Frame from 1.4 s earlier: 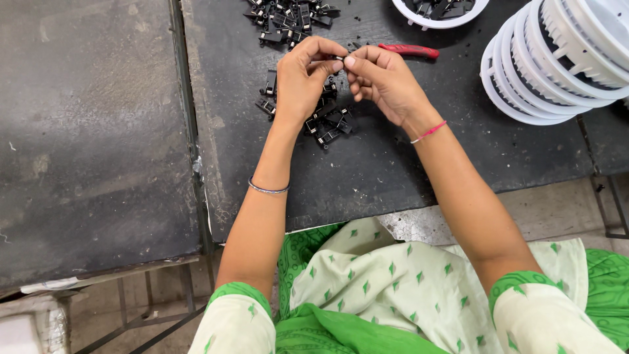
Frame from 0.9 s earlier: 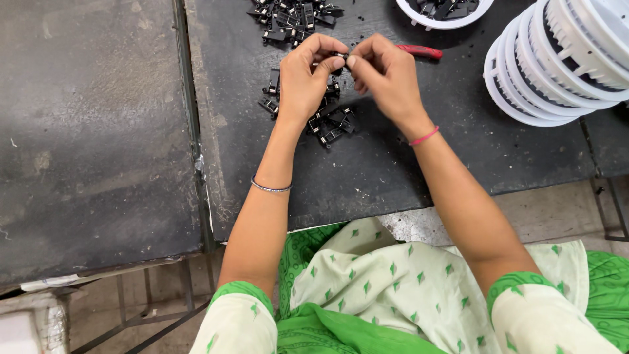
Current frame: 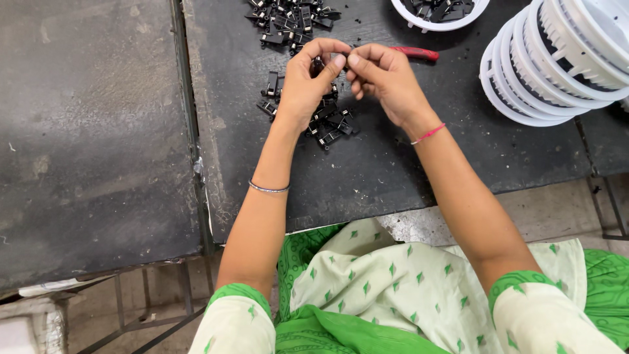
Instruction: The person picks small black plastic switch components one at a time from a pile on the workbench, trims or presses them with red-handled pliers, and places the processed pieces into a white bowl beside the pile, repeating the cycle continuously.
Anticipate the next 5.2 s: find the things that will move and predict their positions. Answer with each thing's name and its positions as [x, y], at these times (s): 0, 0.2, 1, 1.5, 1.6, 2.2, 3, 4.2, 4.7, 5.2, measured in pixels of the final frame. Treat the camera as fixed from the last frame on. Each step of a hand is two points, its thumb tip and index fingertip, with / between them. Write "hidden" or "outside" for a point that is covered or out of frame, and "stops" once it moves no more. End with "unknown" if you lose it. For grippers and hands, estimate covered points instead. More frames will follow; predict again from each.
red-handled pliers: [407, 52] [407, 52] [388, 34] [350, 69] [349, 70] [348, 71] [349, 73] [406, 49] stops
small black plastic switch component: [318, 65] [314, 63] [300, 59] [303, 55] [304, 55] [303, 56] [303, 59] [316, 66] [328, 60] [333, 60]
left hand: [343, 59]/[345, 52] [337, 55]/[337, 50] [320, 47]/[322, 44] [322, 44]/[325, 41] [325, 44]/[327, 40] [324, 46]/[327, 43] [324, 50]/[327, 47] [340, 63]/[336, 50] [324, 56]/[326, 35] [327, 54]/[321, 35]
right hand: [355, 58]/[349, 62] [352, 57]/[358, 53] [378, 37]/[391, 22] [338, 75]/[347, 39] [337, 76]/[346, 40] [337, 78]/[346, 44] [338, 80]/[348, 54] [349, 64]/[349, 55] [358, 54]/[355, 46] [346, 62]/[345, 54]

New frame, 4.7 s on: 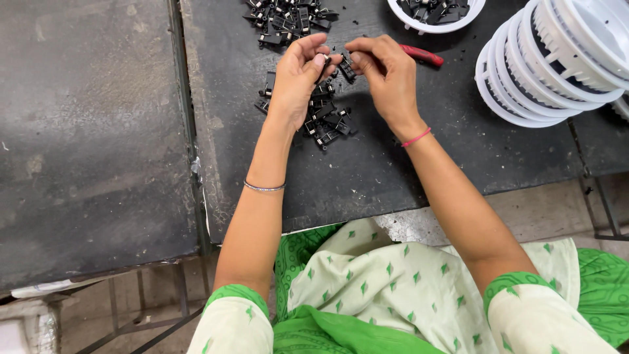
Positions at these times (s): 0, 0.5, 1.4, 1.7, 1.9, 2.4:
small black plastic switch component: [325, 61] [331, 61] [337, 63] [338, 63] [339, 63] [353, 45]
left hand: [322, 56]/[324, 36] [324, 55]/[318, 36] [330, 63]/[318, 45] [333, 64]/[319, 45] [335, 67]/[320, 46] [324, 53]/[301, 21]
right hand: [356, 55]/[352, 47] [344, 63]/[343, 55] [342, 71]/[353, 63] [342, 66]/[359, 57] [342, 67]/[361, 54] [364, 41]/[378, 36]

